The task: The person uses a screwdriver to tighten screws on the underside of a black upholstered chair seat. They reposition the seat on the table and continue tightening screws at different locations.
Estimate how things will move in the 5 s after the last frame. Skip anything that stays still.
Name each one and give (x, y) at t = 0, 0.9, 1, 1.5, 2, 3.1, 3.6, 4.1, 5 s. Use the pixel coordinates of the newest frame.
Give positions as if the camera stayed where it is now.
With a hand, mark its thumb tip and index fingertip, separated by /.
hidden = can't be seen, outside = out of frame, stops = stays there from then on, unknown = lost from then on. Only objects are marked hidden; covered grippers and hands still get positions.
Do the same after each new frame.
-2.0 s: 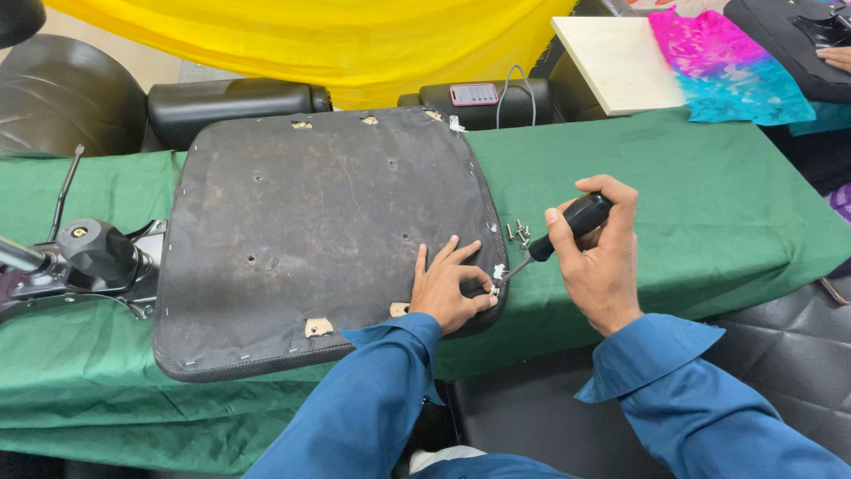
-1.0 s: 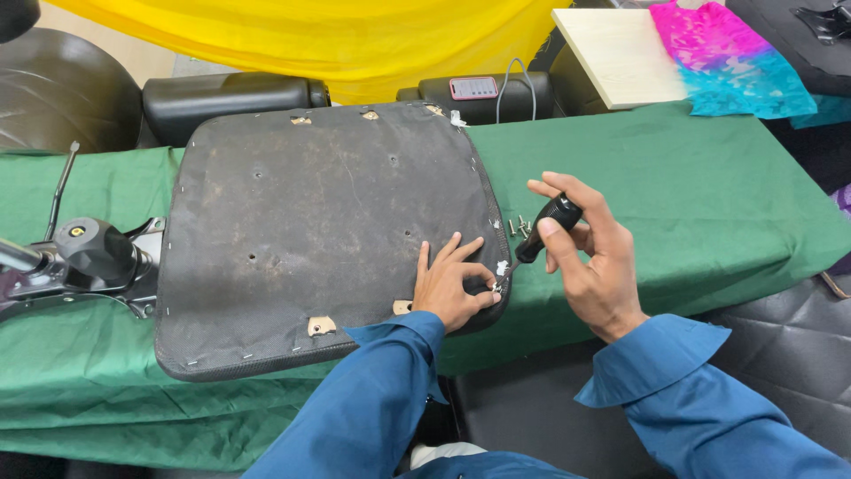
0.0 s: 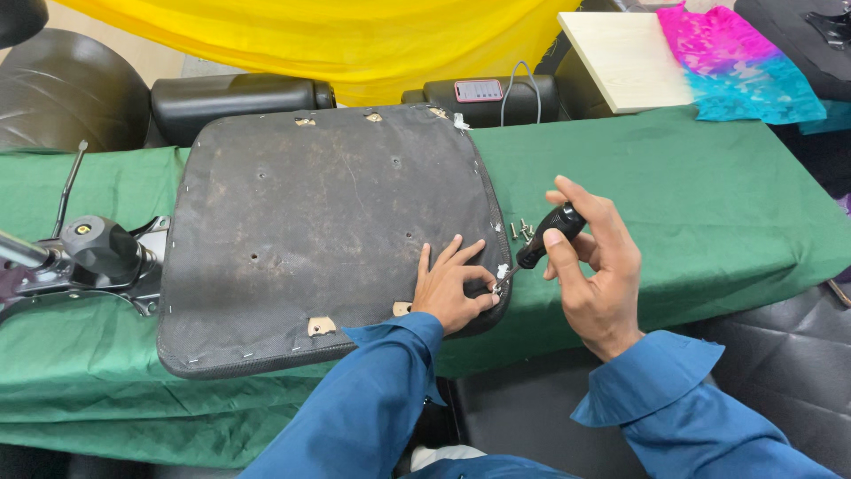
right hand: (549, 233)/(560, 187) (544, 228)/(550, 186) (544, 227)/(553, 180) (553, 229)/(555, 182) (555, 226)/(561, 178) (549, 228)/(555, 187) (547, 225)/(553, 189) (533, 221)/(544, 193) (542, 218)/(551, 187)

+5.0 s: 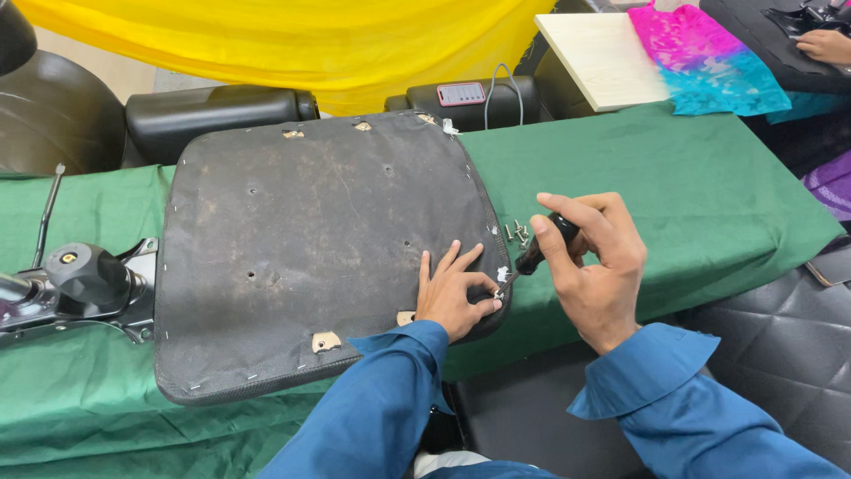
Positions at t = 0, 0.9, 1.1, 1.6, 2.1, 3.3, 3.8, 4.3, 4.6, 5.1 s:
left hand: (498, 307)/(495, 296) (497, 308)/(494, 296) (498, 307)/(493, 298) (499, 309)/(493, 298) (493, 310)/(490, 290) (361, 318)/(324, 270) (347, 298)/(319, 267) stops
right hand: (537, 221)/(545, 191) (538, 221)/(541, 197) (555, 231)/(550, 195) (560, 233)/(555, 194) (551, 232)/(543, 194) (528, 239)/(531, 207) (536, 237)/(542, 210) (539, 245)/(541, 219) (551, 249)/(540, 211) (536, 236)/(530, 203)

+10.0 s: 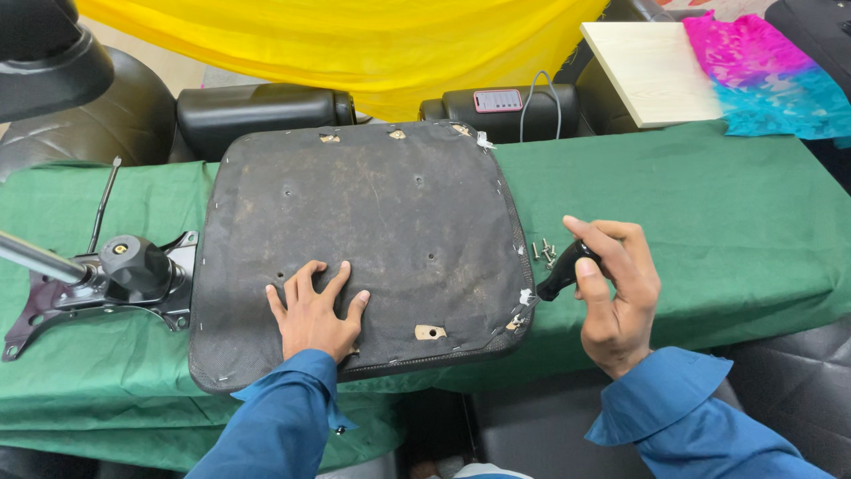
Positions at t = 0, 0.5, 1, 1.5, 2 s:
right hand: (585, 259)/(573, 224) (567, 258)/(570, 239) (567, 258)/(567, 231) (573, 252)/(558, 213) (564, 250)/(556, 215)

